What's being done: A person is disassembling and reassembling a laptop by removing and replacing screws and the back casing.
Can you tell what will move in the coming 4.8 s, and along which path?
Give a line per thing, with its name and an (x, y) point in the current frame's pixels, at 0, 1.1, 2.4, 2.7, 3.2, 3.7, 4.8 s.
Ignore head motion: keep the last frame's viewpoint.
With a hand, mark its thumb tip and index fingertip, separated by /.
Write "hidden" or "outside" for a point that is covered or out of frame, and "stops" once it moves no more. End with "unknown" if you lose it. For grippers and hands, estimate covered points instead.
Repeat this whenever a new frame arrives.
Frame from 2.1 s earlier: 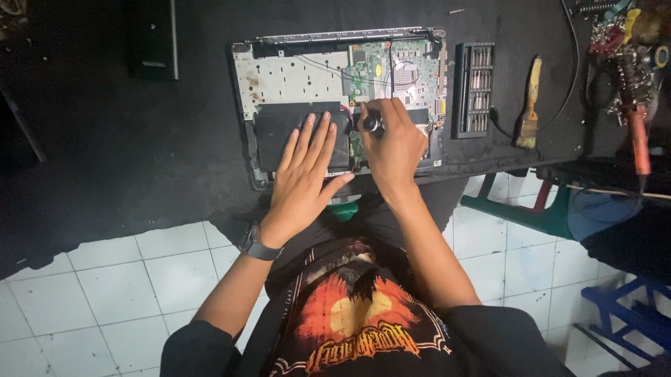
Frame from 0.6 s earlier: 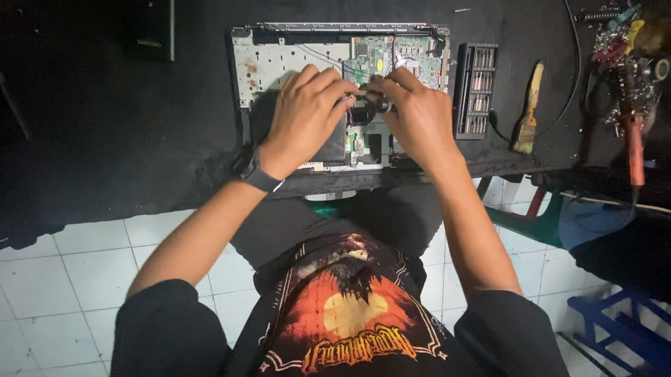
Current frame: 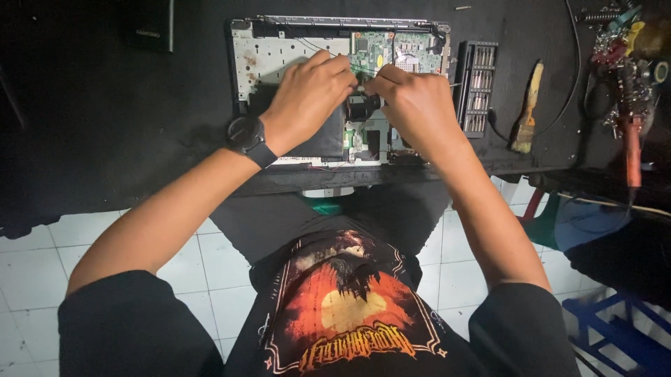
black and silver screwdriver: hidden hidden (429, 195) (413, 231) (417, 226) stops
left hand: (348, 89)/(343, 88) (326, 92)/(342, 88) (325, 125)/(326, 99) (337, 161)/(324, 104) (341, 173)/(344, 121) (320, 165)/(325, 126) (263, 154)/(255, 104)
right hand: (406, 93)/(373, 88) (393, 96)/(374, 90) (413, 191)/(400, 175) (396, 225)/(387, 232) (396, 221)/(384, 221) (395, 221)/(384, 222) (400, 218)/(386, 219)

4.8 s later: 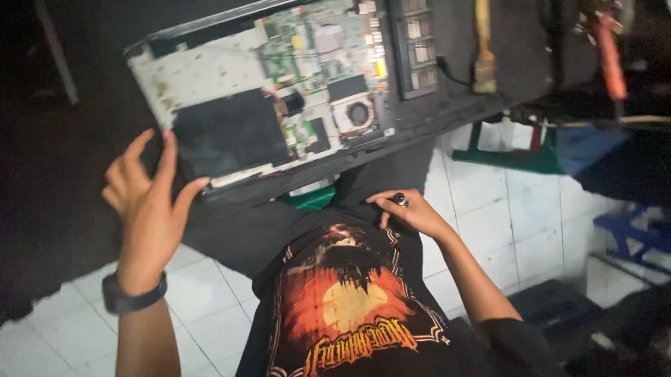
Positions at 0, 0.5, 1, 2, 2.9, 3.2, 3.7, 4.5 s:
black and silver screwdriver: (399, 200) (400, 199) (399, 198) (398, 195) (397, 195) (397, 196) (403, 189) (456, 13)
left hand: (204, 181)/(174, 134) (237, 124)/(224, 96) (257, 112)/(246, 78) (258, 112)/(247, 78) (255, 111)/(244, 76) (255, 111)/(243, 76) (256, 111)/(244, 77) (253, 117)/(233, 79)
right hand: (377, 199)/(365, 202) (380, 197)/(366, 199) (378, 195)/(364, 199) (376, 194)/(366, 203) (373, 195)/(366, 209) (373, 196)/(364, 208) (398, 203)/(376, 158) (438, 36)/outside

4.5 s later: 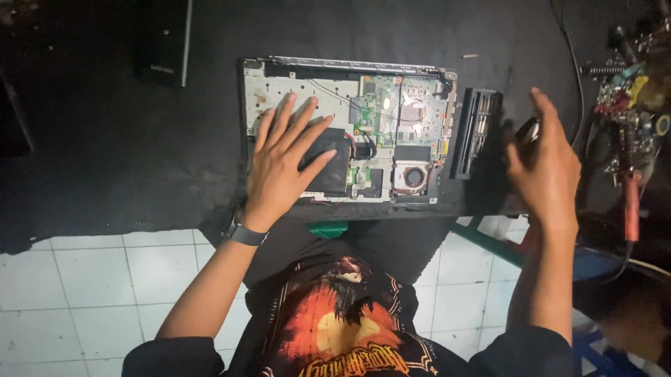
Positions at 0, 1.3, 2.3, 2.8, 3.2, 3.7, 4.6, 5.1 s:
black and silver screwdriver: (529, 132) (487, 76) stops
yellow-handled paintbrush: hidden (542, 131) (545, 132) (286, 116) (289, 147) (353, 99) (357, 114) (332, 178)
left hand: (333, 151)/(332, 117) (317, 141)/(328, 123) (374, 213)/(363, 163) (366, 214)/(358, 184) (364, 211)/(350, 188) (324, 210)/(333, 180) (296, 204)/(286, 140) (294, 189)/(294, 132)
right hand: (508, 143)/(535, 92) (561, 109)/(586, 89) (519, 138)/(521, 137) (278, 150)/(286, 143) (287, 167)/(277, 158) (330, 113)/(325, 112) (345, 142)/(342, 131) (330, 191)/(323, 183)

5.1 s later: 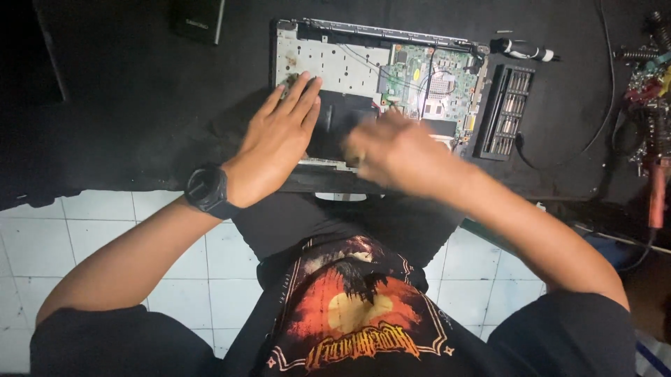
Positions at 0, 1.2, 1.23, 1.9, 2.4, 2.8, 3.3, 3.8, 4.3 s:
yellow-handled paintbrush: (356, 149) (343, 156) (349, 140) (331, 151) (441, 84) (348, 109) (294, 142) (331, 73) (280, 66)
left hand: (316, 160)/(321, 102) (313, 161)/(322, 105) (313, 162)/(322, 104) (297, 144)/(317, 100) (345, 181)/(355, 142) (355, 183)/(366, 152) (365, 186)/(354, 169) (369, 186)/(369, 146) (370, 185)/(371, 140)
right hand: (358, 156)/(351, 148) (348, 161)/(339, 153) (352, 150)/(344, 143) (328, 155)/(328, 155) (427, 87)/(422, 95) (338, 120)/(339, 116) (287, 154)/(285, 143) (327, 100)/(322, 90) (281, 78)/(281, 72)

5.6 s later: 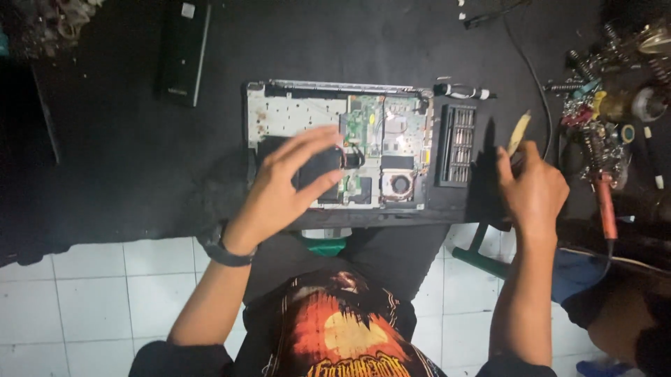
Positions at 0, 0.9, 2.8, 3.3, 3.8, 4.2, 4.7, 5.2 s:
yellow-handled paintbrush: (516, 141) (491, 146) stops
black laptop back cover: hidden hidden outside outside outside (397, 111) (341, 154) (337, 149)
silver optical disc drive: hidden outside (178, 153) (171, 157) (174, 156) stops
left hand: (340, 178)/(342, 139) outside (165, 161)/(135, 139) (220, 151)/(193, 115) (221, 151)/(194, 115) (215, 152)/(192, 118) stops
right hand: (502, 152)/(518, 156) (399, 248)/(398, 246) unknown

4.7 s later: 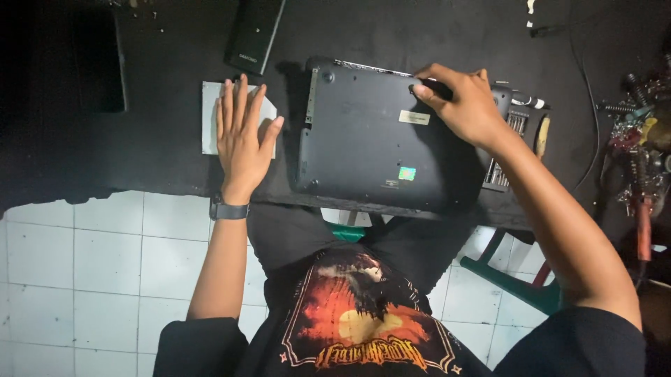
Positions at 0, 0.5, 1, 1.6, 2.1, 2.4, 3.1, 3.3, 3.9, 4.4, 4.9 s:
laptop body with exposed circuit board: (313, 97) (313, 97) (313, 97) (313, 97) (448, 127) (449, 134) (418, 156) (423, 155) (418, 161) (421, 159) (417, 172)
black laptop back cover: (398, 138) (392, 134) (387, 136) (394, 137) (394, 138) (393, 141) (378, 171) (379, 170) (378, 173) (380, 173) (384, 184)
left hand: (278, 119)/(264, 85) (280, 118)/(266, 86) (281, 121)/(269, 92) (307, 181)/(290, 153) (315, 177)/(297, 165) (317, 177)/(299, 170) (290, 209)/(294, 229) (294, 210)/(306, 228) (281, 207)/(303, 230) (292, 209)/(302, 221) (303, 224)/(302, 217)
right hand: (414, 88)/(417, 81) (410, 92)/(416, 76) (409, 90)/(430, 76) (475, 187)/(493, 182) (463, 195)/(474, 193) (462, 199)/(473, 196) (456, 226)/(461, 227) (460, 228)/(454, 233) (458, 234)/(440, 252) (452, 229)/(448, 241) (407, 235)/(415, 268)

